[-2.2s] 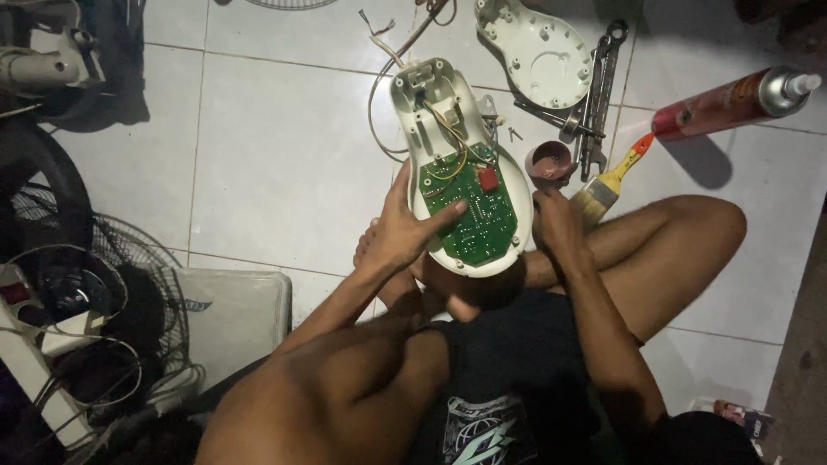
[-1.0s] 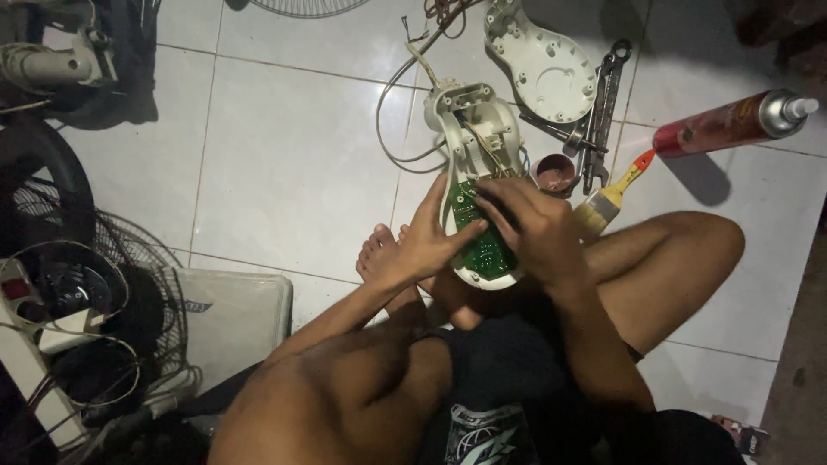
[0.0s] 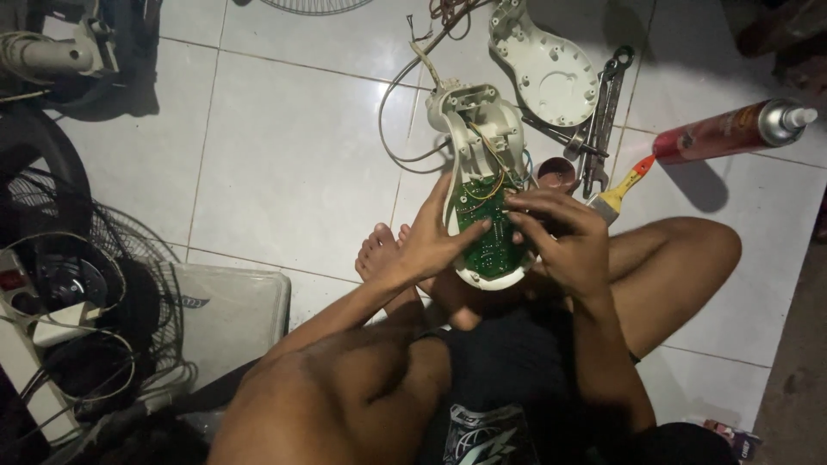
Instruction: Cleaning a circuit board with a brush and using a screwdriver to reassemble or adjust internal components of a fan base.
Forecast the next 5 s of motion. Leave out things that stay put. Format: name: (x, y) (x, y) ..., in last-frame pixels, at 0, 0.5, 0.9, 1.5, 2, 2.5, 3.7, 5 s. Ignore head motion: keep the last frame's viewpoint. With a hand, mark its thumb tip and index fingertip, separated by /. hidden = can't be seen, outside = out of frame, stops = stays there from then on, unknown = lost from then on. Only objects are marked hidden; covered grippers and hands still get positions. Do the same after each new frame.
left hand: (484, 226)/(468, 169) (475, 225)/(459, 168) (484, 227)/(467, 166) (487, 225)/(466, 163) (491, 229)/(471, 165) (484, 229)/(468, 167) (482, 234)/(474, 176) (485, 241)/(480, 184)
right hand: (507, 215)/(509, 201) (526, 224)/(526, 216) (525, 226)/(528, 219) (583, 215)/(588, 208) (571, 210)/(567, 202) (514, 216)/(515, 209) (498, 204)/(491, 203) (497, 211)/(487, 197)

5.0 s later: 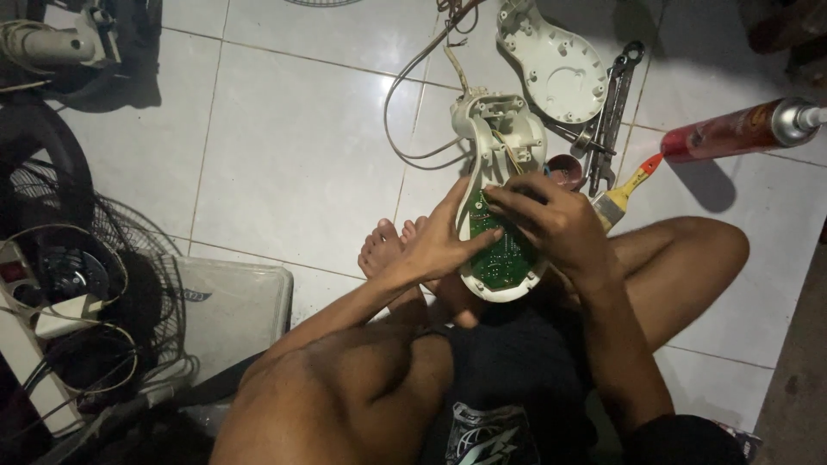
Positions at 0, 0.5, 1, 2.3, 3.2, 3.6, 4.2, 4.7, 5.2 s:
white fan base housing with green circuit board: (500, 196) (501, 197) (502, 200) (503, 202) (491, 195) (450, 167) (433, 154) (462, 167) (464, 174)
screwdriver with stars-and-stripes handle: hidden hidden hidden hidden hidden (525, 256) (501, 234) (533, 233) (641, 229)
left hand: (489, 237)/(484, 180) (488, 238)/(483, 179) (487, 243)/(480, 187) (488, 242)/(483, 185) (494, 228)/(476, 171) (461, 201)/(432, 146) (448, 186)/(407, 136) (466, 207)/(437, 147) (469, 209)/(442, 149)
right hand: (502, 207)/(492, 193) (505, 205)/(497, 196) (503, 213)/(495, 198) (504, 218)/(494, 198) (568, 174)/(560, 171) (582, 202)/(585, 197) (498, 256)/(494, 239) (513, 250)/(512, 228) (564, 229)/(591, 199)

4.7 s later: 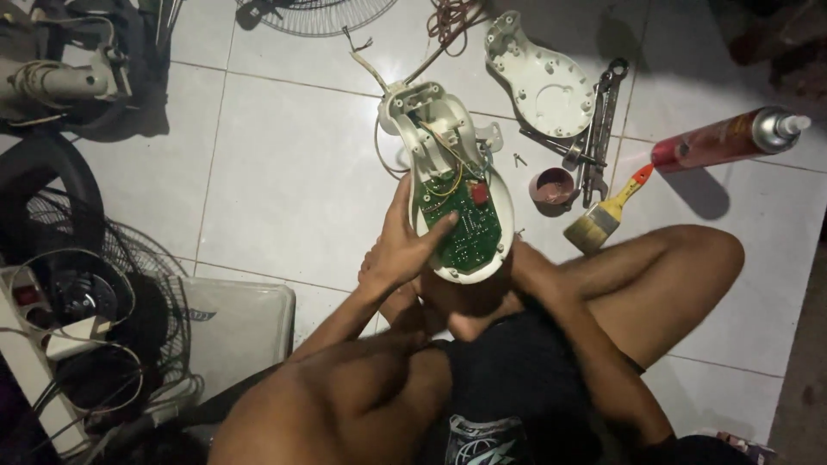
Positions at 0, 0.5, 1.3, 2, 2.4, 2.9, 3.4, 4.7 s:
white fan base housing with green circuit board: (451, 185) (454, 191) (467, 198) (472, 206) (474, 209) (475, 214) (478, 216) (480, 220)
screwdriver with stars-and-stripes handle: (516, 244) (587, 226) (533, 205) (521, 212) (523, 206) (508, 211) (517, 202) (520, 186)
left hand: (456, 222)/(428, 167) (459, 224)/(432, 168) (473, 232)/(454, 181) (474, 236)/(458, 186) (471, 237)/(456, 189) (473, 240)/(460, 196) (473, 244)/(463, 198) (477, 246)/(470, 200)
right hand: (508, 266)/(507, 245) (547, 241)/(571, 212) (515, 213)/(537, 194) (496, 220)/(515, 205) (498, 228)/(560, 152) (553, 261)/(573, 198) (553, 228)/(583, 198) (582, 200)/(576, 154)

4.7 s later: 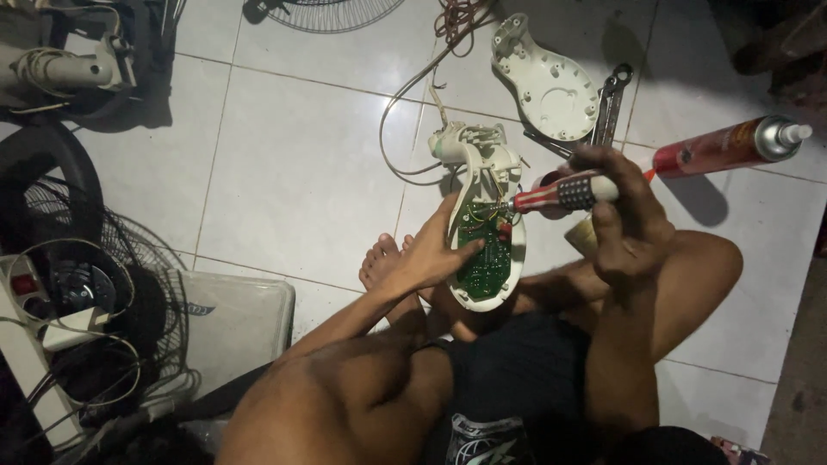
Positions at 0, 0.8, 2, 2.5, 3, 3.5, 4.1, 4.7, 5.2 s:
right hand: (594, 200)/(588, 153) (571, 218)/(626, 156) (557, 227)/(592, 186) (584, 214)/(594, 154) (565, 210)/(588, 174) (601, 220)/(586, 162) (574, 215)/(589, 174) (593, 216)/(576, 158) (558, 226)/(574, 189)

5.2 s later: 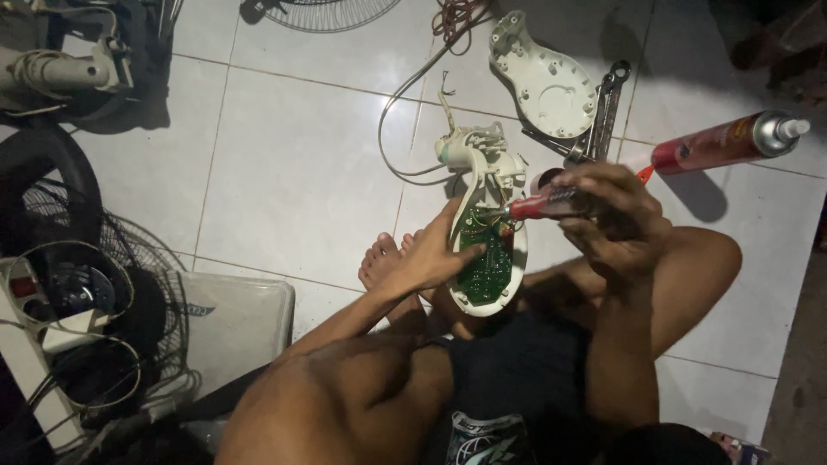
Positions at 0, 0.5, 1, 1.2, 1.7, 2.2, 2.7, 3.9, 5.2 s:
white fan base housing with green circuit board: (486, 220) (484, 219) (486, 218) (484, 216) (467, 192) (463, 188) (461, 189) (462, 189) (440, 169)
screwdriver with stars-and-stripes handle: (538, 207) (534, 209) (552, 217) (555, 225) (602, 273) (579, 277) (573, 277) (555, 241) (546, 212)
left hand: (480, 247)/(473, 201) (478, 244)/(473, 198) (480, 245)/(474, 197) (478, 242)/(472, 194) (476, 220)/(449, 164) (471, 215)/(443, 162) (470, 214)/(442, 162) (470, 211)/(444, 167) (453, 190)/(419, 155)
right hand: (554, 222)/(570, 185) (543, 227)/(565, 189) (538, 231)/(604, 144) (528, 242)/(524, 200) (546, 265)/(530, 266) (529, 269)/(520, 273) (527, 266)/(516, 275) (532, 254)/(646, 195) (569, 229)/(588, 181)

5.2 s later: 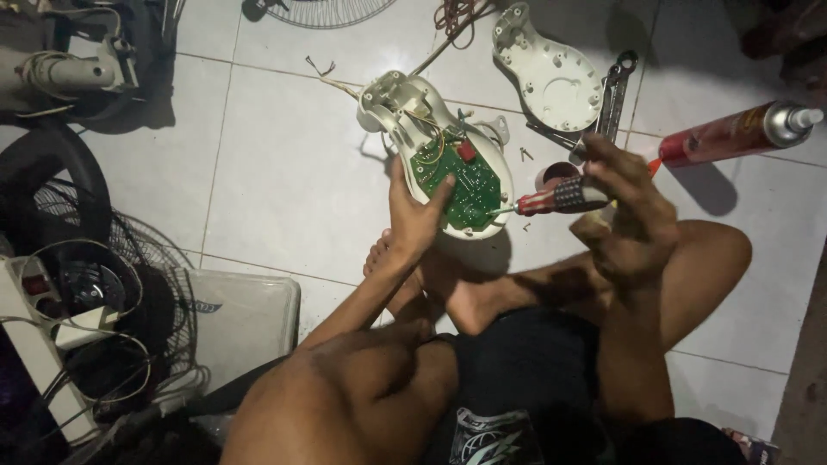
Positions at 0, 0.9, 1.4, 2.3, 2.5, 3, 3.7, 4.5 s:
white fan base housing with green circuit board: (441, 160) (433, 156) (436, 159) (438, 159) (440, 161) (449, 160) (423, 152) (448, 163)
screwdriver with stars-and-stripes handle: (545, 200) (536, 197) (537, 200) (545, 204) (549, 202) (592, 191) (523, 236) hidden
left hand: (453, 181)/(419, 147) (449, 174)/(414, 147) (456, 178)/(420, 149) (451, 179)/(418, 154) (456, 178)/(421, 152) (460, 178)/(428, 148) (429, 168)/(401, 145) (448, 181)/(427, 147)
right hand: (569, 217)/(587, 168) (568, 209)/(571, 169) (565, 224)/(567, 159) (536, 215)/(566, 180) (569, 219)/(597, 147) (632, 163)/(616, 162) (530, 204)/(526, 210) (477, 223)/(477, 228)

